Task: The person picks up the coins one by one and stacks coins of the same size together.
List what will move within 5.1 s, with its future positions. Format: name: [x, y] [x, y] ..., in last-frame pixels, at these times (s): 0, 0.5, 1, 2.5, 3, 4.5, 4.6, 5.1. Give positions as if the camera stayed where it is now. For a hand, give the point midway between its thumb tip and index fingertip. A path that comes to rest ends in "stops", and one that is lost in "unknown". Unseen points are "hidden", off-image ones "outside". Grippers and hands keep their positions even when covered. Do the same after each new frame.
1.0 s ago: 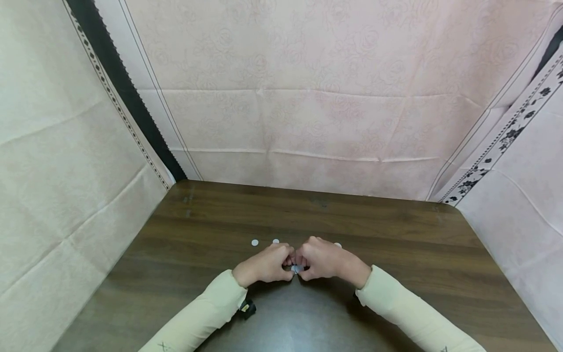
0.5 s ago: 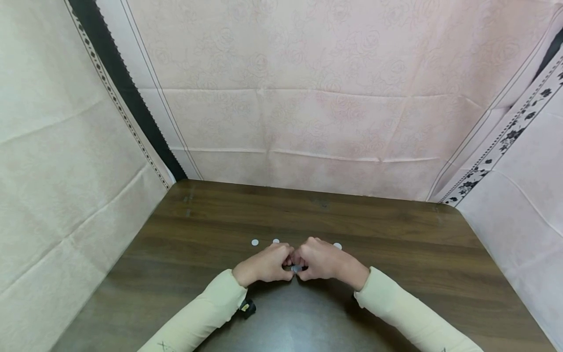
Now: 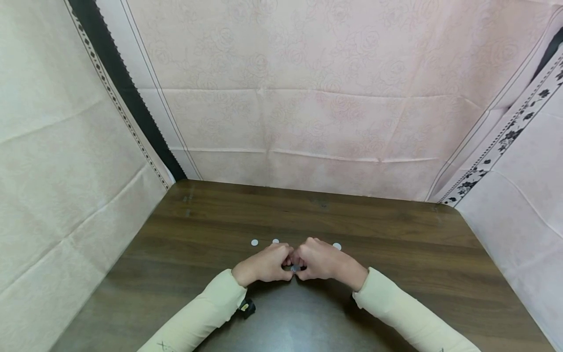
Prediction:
right hand: [298, 272] [297, 271] [298, 271] [296, 272] [296, 271] [305, 257] [309, 253] [314, 244]

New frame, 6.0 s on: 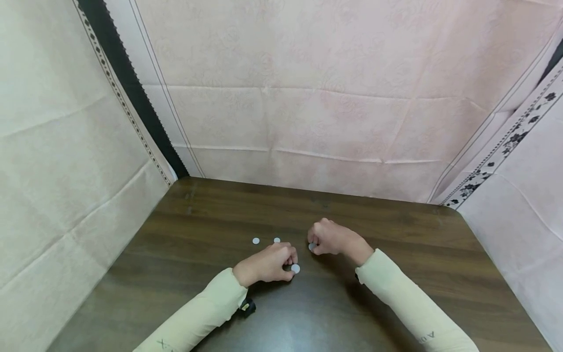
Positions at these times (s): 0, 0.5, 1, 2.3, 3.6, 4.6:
silver coin: [312, 246] [312, 247] [313, 247] [316, 253] [314, 269] [314, 270]
right hand: [310, 249] [310, 249] [310, 249] [315, 254] [313, 271] [312, 271]

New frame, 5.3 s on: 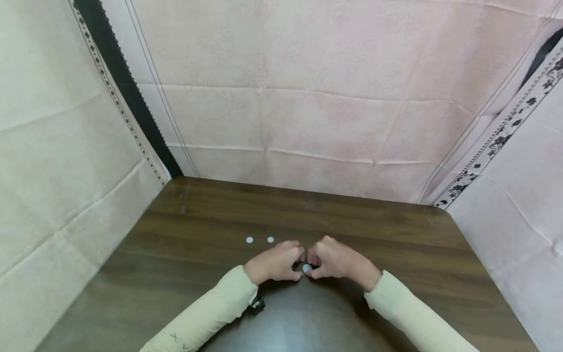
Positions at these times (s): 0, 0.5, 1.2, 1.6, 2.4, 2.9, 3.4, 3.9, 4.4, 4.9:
silver coin: hidden hidden hidden hidden [330, 246] [330, 245] [330, 247] [328, 251] [325, 257] [319, 263]
right hand: [307, 271] [306, 272] [307, 272] [315, 268] [328, 244] [328, 246] [330, 248] [329, 253] [325, 258] [321, 267]

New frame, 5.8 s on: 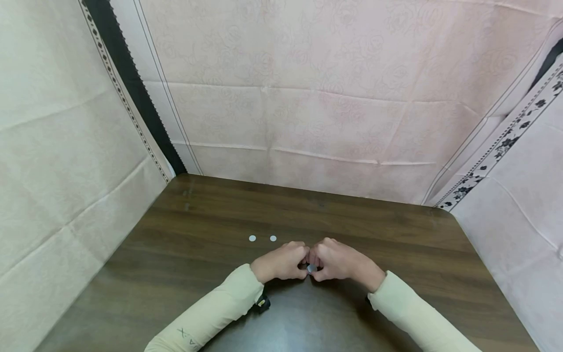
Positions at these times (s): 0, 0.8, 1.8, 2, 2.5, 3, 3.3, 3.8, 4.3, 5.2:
left hand: [302, 270] [303, 270] [303, 270] [302, 270] [302, 271] [303, 272] [304, 272] [301, 260] [280, 248] [251, 241]

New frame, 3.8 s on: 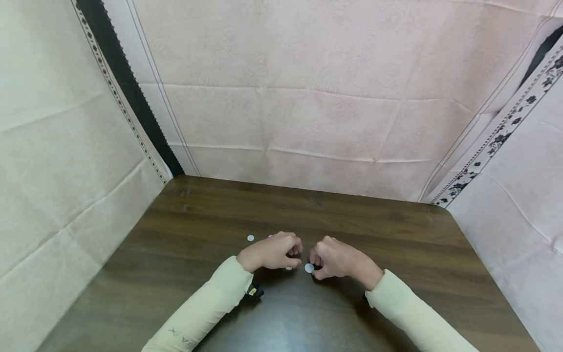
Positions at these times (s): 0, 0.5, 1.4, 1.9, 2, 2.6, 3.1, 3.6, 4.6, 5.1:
small silver coin: [251, 238] [251, 238] [251, 238] [252, 238] [252, 239] [251, 245] [247, 255] [251, 262] stops
left hand: [299, 259] [278, 247] [249, 241] [251, 240] [250, 241] [247, 247] [244, 256] [248, 264] stops
right hand: [312, 271] [311, 271] [311, 270] [311, 270] [311, 270] [311, 270] [312, 269] [312, 270] [303, 253] [281, 235]

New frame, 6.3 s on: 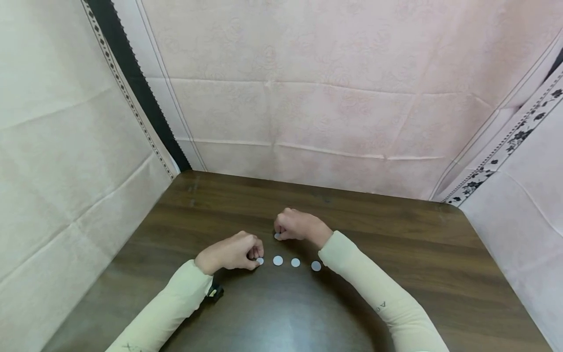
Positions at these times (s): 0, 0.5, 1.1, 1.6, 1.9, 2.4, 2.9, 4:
small silver coin: [277, 236] [277, 235] [279, 240] [278, 249] [275, 253] [264, 259] stops
right hand: [278, 239] [277, 238] [279, 242] [277, 251] [273, 256] [268, 261] stops

